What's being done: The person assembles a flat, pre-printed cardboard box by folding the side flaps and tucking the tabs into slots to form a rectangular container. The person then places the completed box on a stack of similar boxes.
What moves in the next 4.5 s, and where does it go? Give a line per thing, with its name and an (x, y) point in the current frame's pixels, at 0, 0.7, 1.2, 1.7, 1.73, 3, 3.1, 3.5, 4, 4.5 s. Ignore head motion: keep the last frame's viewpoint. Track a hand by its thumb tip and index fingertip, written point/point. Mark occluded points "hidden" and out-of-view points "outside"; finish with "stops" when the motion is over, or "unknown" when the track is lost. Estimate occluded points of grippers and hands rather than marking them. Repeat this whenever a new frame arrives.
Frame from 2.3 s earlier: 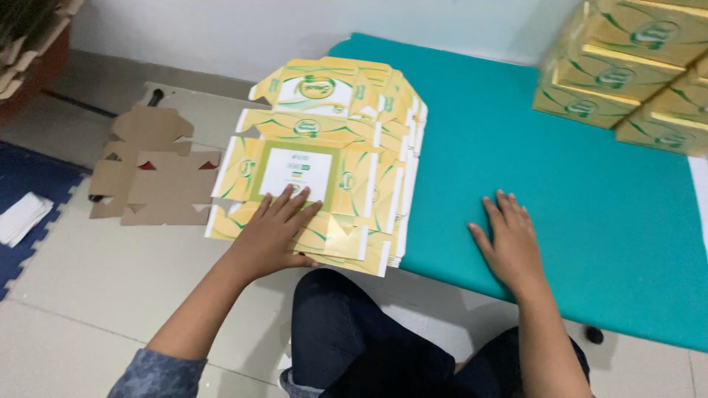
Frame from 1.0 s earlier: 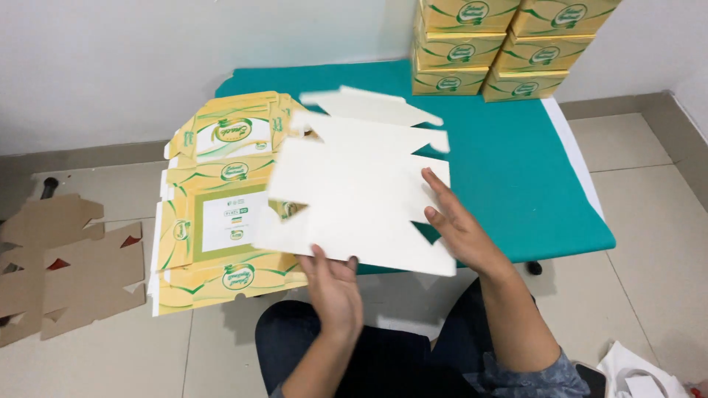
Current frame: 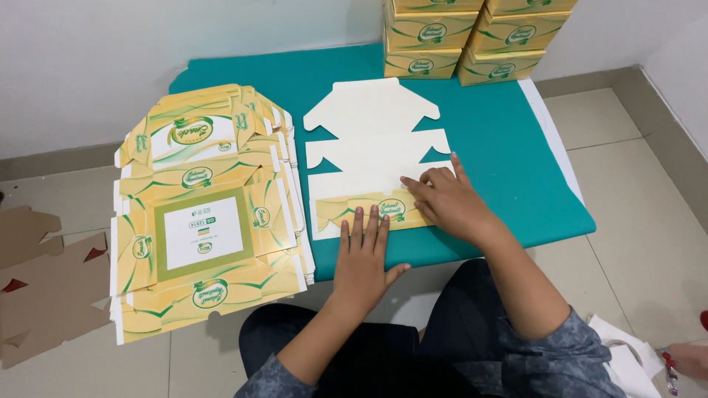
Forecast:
yellow and green printed cardboard box blank: (378, 164) (386, 172) (387, 168) (388, 172) (389, 173) (410, 194) stops
left hand: (412, 265)/(386, 218) (405, 277)/(383, 227) (384, 282)/(352, 223) (401, 281)/(368, 227) (406, 285)/(375, 230) (410, 268)/(400, 222) (409, 268)/(398, 222) (410, 272)/(400, 220) stops
right hand: (416, 201)/(406, 182) (399, 255)/(395, 219) (373, 247)/(382, 209) (416, 245)/(406, 224) (419, 243)/(411, 224) (401, 251)/(401, 221) (401, 251)/(400, 221) (447, 232)/(455, 206) (458, 236)/(462, 211) (428, 255)/(420, 231)

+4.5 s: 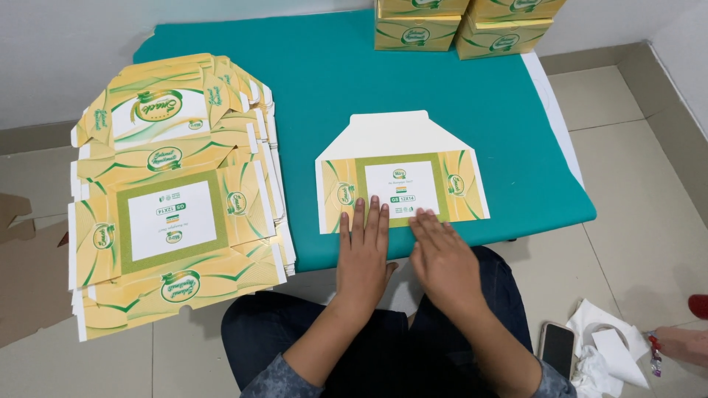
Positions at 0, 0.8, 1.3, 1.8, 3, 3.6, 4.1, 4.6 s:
yellow and green printed cardboard box blank: (398, 177) (399, 177) (397, 178) (398, 178) (422, 188) (407, 174) stops
left hand: (395, 265)/(387, 207) (397, 267)/(387, 209) (396, 267)/(386, 209) (396, 268)/(386, 210) (372, 230)/(354, 239) (408, 250)/(397, 209) (408, 270)/(395, 209) (404, 271)/(395, 209)
right hand: (416, 244)/(408, 219) (445, 231)/(445, 209) (445, 227)/(446, 204) (403, 197)/(414, 172) (416, 145)/(421, 124) (395, 202)/(397, 174) (451, 235)/(462, 206) (440, 229)/(449, 202)

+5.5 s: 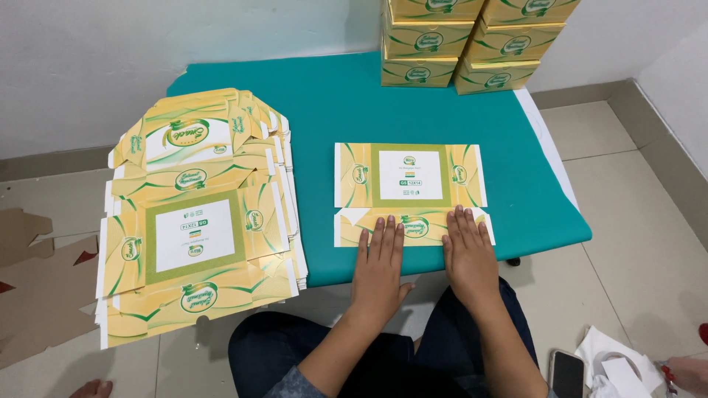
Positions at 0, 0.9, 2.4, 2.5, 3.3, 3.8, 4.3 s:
yellow and green printed cardboard box blank: (412, 193) (409, 195) (450, 178) (447, 179) (428, 180) stops
left hand: (412, 285)/(403, 226) (412, 283)/(409, 230) (413, 289)/(414, 247) (417, 289)/(421, 260) (341, 216)/(325, 194) (390, 264)/(360, 230) (374, 276)/(361, 230)
right hand: (443, 237)/(449, 213) (454, 226)/(461, 202) (441, 235)/(418, 222) (438, 241)/(416, 223) (428, 234)/(422, 216) (376, 243)/(363, 216) (365, 249)/(356, 212)

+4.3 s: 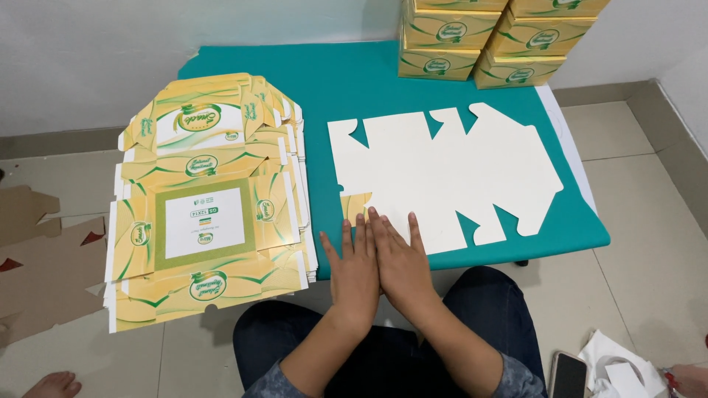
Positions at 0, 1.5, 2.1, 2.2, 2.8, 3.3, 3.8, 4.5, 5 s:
left hand: (383, 273)/(372, 225) (412, 275)/(386, 225) (408, 276)/(386, 227) (408, 276)/(386, 227) (409, 279)/(385, 229) (408, 278)/(387, 228) (410, 276)/(387, 227) (411, 278)/(384, 228) (471, 280)/(454, 211)
right hand: (377, 246)/(369, 208) (401, 214)/(408, 200) (420, 230)/(430, 218) (420, 230)/(430, 219) (481, 257)/(479, 220) (460, 200)/(464, 185) (456, 221)/(468, 204) (459, 228)/(462, 214) (464, 248)/(462, 224)

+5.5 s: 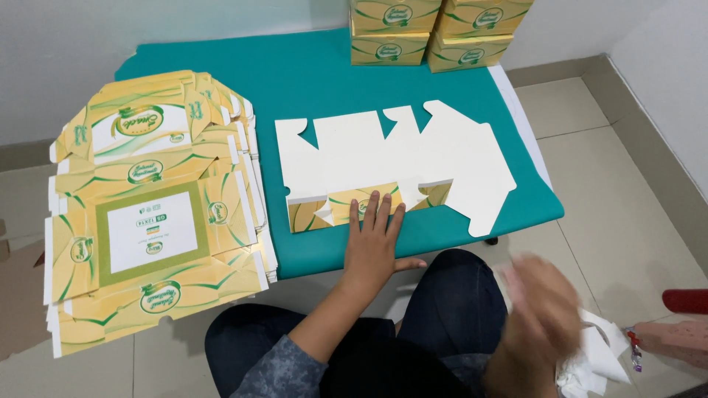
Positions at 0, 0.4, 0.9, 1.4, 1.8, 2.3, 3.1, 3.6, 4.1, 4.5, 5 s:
yellow and green printed cardboard box blank: (394, 169) (392, 168) (390, 168) (383, 167) (382, 168) (383, 166) (388, 159) (360, 159) (343, 163) (339, 163) (327, 152)
left hand: (427, 268)/(403, 206) (425, 264)/(402, 205) (424, 262)/(402, 205) (429, 271)/(419, 203) (432, 263)/(418, 204) (430, 268)/(420, 204) (421, 252)/(397, 206) (369, 281)/(342, 234) (353, 274)/(349, 249) (344, 269)/(338, 245) (360, 276)/(332, 231)

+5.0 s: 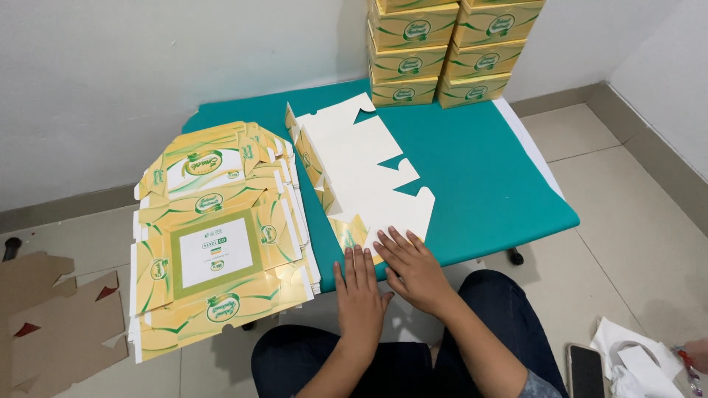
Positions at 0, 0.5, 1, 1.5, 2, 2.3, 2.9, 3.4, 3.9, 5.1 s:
yellow and green printed cardboard box blank: (360, 179) (360, 177) (362, 180) (360, 179) (362, 180) (363, 179) (362, 176) (365, 196) (429, 217) (438, 201)
left hand: (394, 291)/(367, 248) (386, 299)/(373, 252) (385, 295)/(373, 250) (386, 298)/(371, 253) (393, 291)/(369, 247) (390, 290)/(367, 247) (392, 290)/(367, 249) (398, 313)/(369, 267) (365, 302)/(376, 266) (373, 257)/(359, 232)
right hand: (384, 269)/(372, 243) (371, 250)/(369, 242) (364, 231)/(368, 238) (372, 249)/(372, 233) (377, 271)/(376, 238) (392, 265)/(404, 229) (406, 265)/(407, 235) (415, 255)/(409, 218) (453, 291)/(442, 280) (368, 243)/(364, 222)

